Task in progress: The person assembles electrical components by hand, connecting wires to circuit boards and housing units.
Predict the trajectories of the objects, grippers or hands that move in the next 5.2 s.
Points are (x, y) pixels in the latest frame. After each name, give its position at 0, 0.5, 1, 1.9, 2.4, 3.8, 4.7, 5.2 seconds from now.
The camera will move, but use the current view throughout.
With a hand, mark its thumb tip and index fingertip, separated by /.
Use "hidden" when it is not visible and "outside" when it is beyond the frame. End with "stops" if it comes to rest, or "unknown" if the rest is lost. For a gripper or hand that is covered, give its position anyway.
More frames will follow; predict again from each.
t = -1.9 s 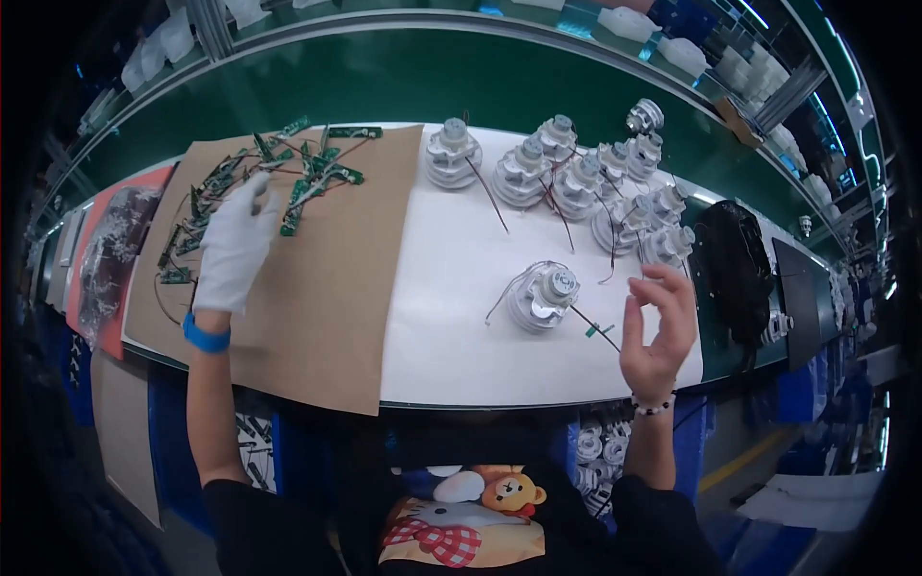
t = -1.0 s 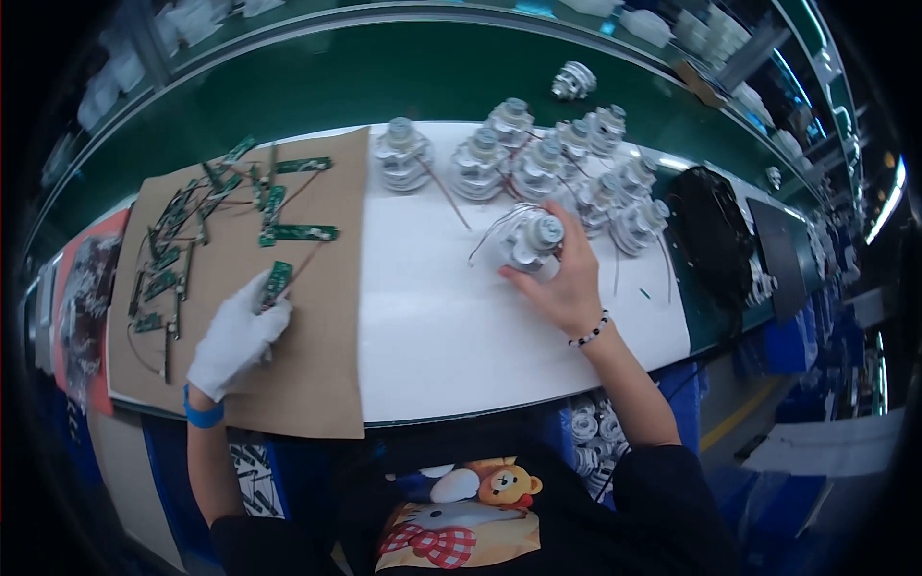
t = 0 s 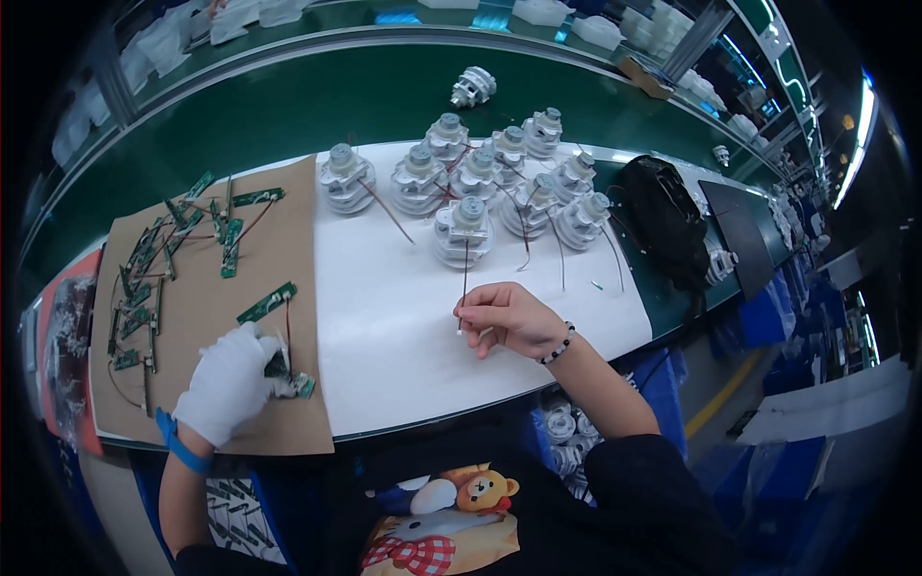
white motor housing with wires: (473, 88) (473, 88) (473, 88) (394, 201) (406, 338) (413, 326) (443, 342) (437, 342)
wired pair of green circuit boards: (287, 380) (250, 293) (238, 301) stops
left hand: (285, 384)/(271, 359) (242, 288)/(229, 270) (329, 309)/(325, 306) (314, 307)/(315, 290) (308, 301)/(318, 279) (386, 334)/(390, 310) (429, 357)/(444, 287) (434, 379)/(443, 305)
right hand: (464, 311)/(455, 314) (478, 301)/(491, 297) (462, 291)/(475, 277) (385, 263)/(397, 170) (421, 376)/(443, 307) (483, 372)/(476, 364) (463, 374)/(456, 377) (457, 366)/(449, 371)

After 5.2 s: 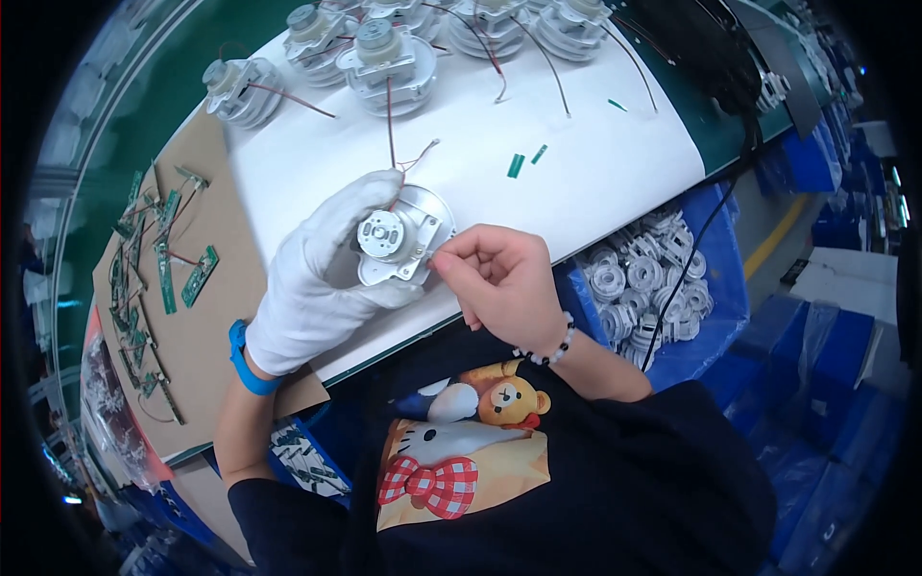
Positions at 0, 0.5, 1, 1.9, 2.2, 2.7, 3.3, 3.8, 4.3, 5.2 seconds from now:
white motor housing with wires: (401, 238) (407, 240) (427, 245) stops
wired pair of green circuit boards: (199, 275) (199, 275) (209, 271) (385, 343) (391, 344) (401, 344) (412, 339) (418, 348) (419, 355) (394, 349)
left hand: (409, 288)/(388, 189) (426, 295)/(396, 193) (210, 287)/(199, 290) (382, 373)/(376, 370) (389, 371)/(386, 366) (399, 373)/(386, 387) (402, 374)/(388, 385) (415, 389)/(399, 373) (408, 385)/(406, 375) (380, 383)/(373, 385)
right hand: (434, 263)/(428, 270) (440, 254)/(436, 265) (534, 322)/(512, 304) (426, 348)/(419, 341) (414, 355)/(413, 350) (424, 349)/(421, 344) (445, 344)/(428, 343) (429, 364)/(426, 310) (420, 367)/(423, 358) (400, 185)/(443, 185)

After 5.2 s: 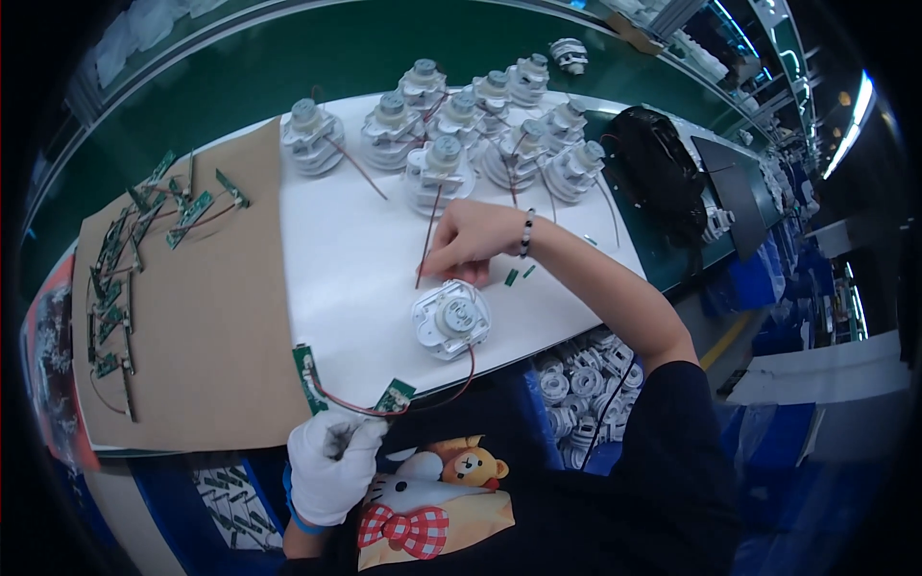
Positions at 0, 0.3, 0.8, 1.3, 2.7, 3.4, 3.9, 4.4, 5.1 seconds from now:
white motor housing with wires: (451, 318) (451, 318) (451, 318) (451, 318) (451, 318) (451, 318) (470, 331) (656, 236) (662, 237)
white motor housing with wires: (569, 55) (569, 55) (569, 55) (569, 55) (569, 55) (569, 55) (569, 55) (569, 55) (375, 48)
wired pair of green circuit boards: (392, 399) (369, 390) (366, 383) (427, 366) (436, 369) (355, 350) (372, 346) (624, 204) hidden
left hand: (374, 426)/(366, 427) (356, 409)/(350, 413) (357, 401)/(351, 405) (389, 410)/(373, 412) (420, 428)/(410, 407) (342, 383)/(335, 373) (361, 352)/(352, 330) (385, 365)/(363, 330) (394, 370)/(384, 348)
right hand: (422, 267)/(453, 277) (460, 218)/(456, 227) (500, 238)/(490, 234) (453, 373)/(452, 372) (470, 375)/(454, 366) (420, 371)/(400, 281) (459, 389)/(477, 235) (646, 231)/(687, 212) (382, 47)/(394, 37)

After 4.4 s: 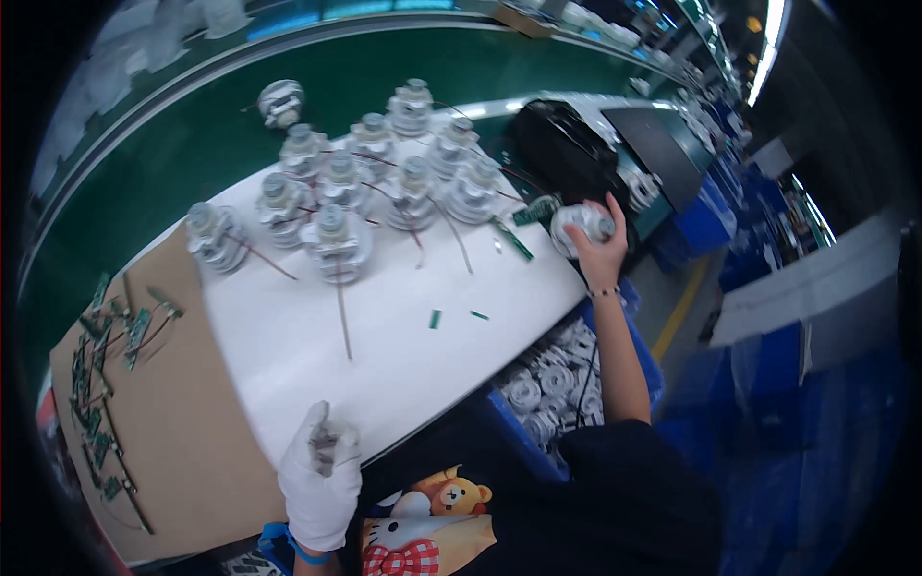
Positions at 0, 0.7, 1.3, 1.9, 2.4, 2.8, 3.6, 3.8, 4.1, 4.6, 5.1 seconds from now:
white motor housing with wires: (281, 102) (262, 120) (238, 118) (361, 342) (382, 363) stops
wired pair of green circuit boards: (137, 334) (137, 334) (137, 334) (137, 334) (146, 337) (197, 380) (265, 409) (285, 422) (286, 431) (285, 426) (288, 434)
left hand: (342, 436)/(314, 407) (350, 439)/(335, 421) (345, 443)/(332, 417) (85, 415)/(86, 408) (158, 353)/(152, 358) (183, 399)/(171, 377) (270, 405)/(272, 423) (280, 422)/(281, 433) (285, 443)/(278, 436) (278, 441)/(273, 438) (279, 447)/(272, 439)
right hand: (568, 227)/(607, 195) (269, 116)/(279, 102) (252, 69)/(264, 70) (288, 208)/(288, 225) (342, 336)/(334, 333) (307, 346)/(303, 340) (315, 422)/(320, 416) (310, 420)/(313, 413) (319, 425)/(318, 417) (312, 426)/(322, 424) (325, 422)/(327, 414)

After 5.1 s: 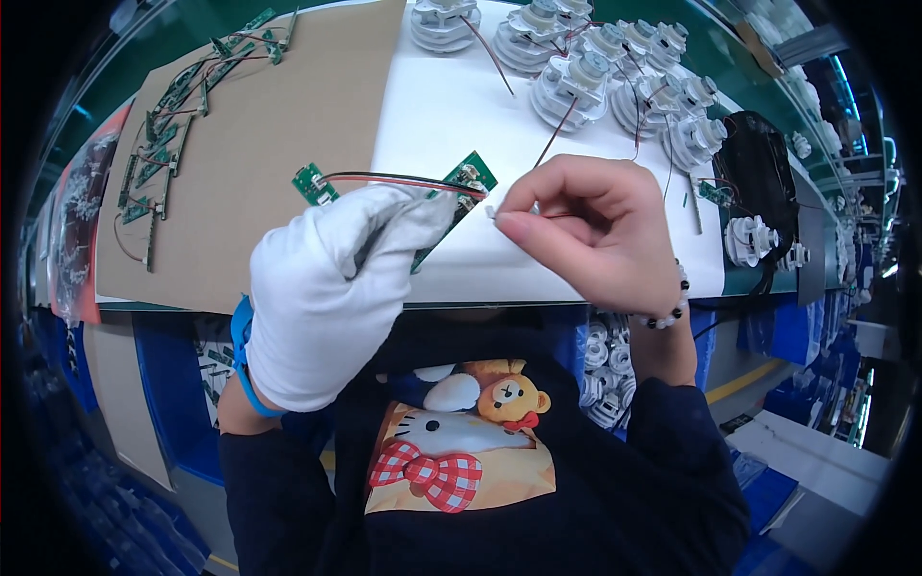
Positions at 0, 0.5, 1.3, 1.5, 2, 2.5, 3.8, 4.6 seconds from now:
wired pair of green circuit boards: (455, 202) (480, 209) (477, 215) (483, 215) (452, 182) (469, 192) (522, 217) (527, 259)
left hand: (422, 215)/(417, 202) (430, 245)/(431, 226) (408, 271)/(415, 232) (395, 234)/(403, 210) (421, 168)/(417, 164) (458, 184)/(444, 178) (484, 254)/(484, 237) (488, 316)/(512, 264)
right hand: (509, 216)/(509, 213) (509, 211)/(504, 221) (479, 232)/(482, 207) (492, 228)/(494, 199) (725, 168)/(725, 163) (735, 156)/(737, 151) (554, 257)/(565, 253) (528, 282)/(521, 250)

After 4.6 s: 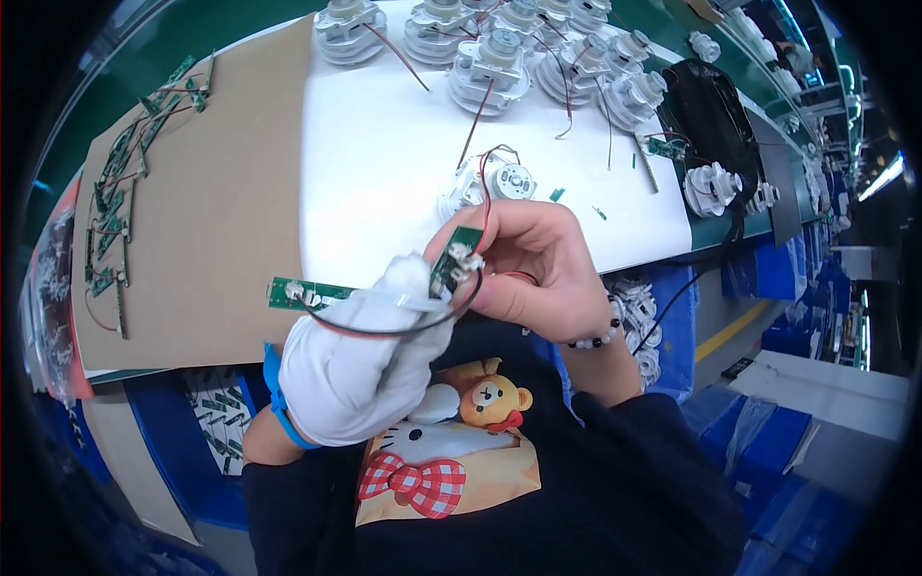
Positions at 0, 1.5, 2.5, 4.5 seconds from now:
white motor housing with wires: (490, 187) (490, 187) (455, 247) (697, 156)
wired pair of green circuit boards: (454, 264) (526, 299) (526, 299) hidden
left hand: (428, 328)/(435, 273) (462, 213)/(464, 151) (456, 286)/(459, 184) (332, 230)/(342, 169)
right hand: (456, 288)/(445, 255) (531, 238)/(517, 230) (491, 240)/(490, 244) (678, 165)/(717, 134)

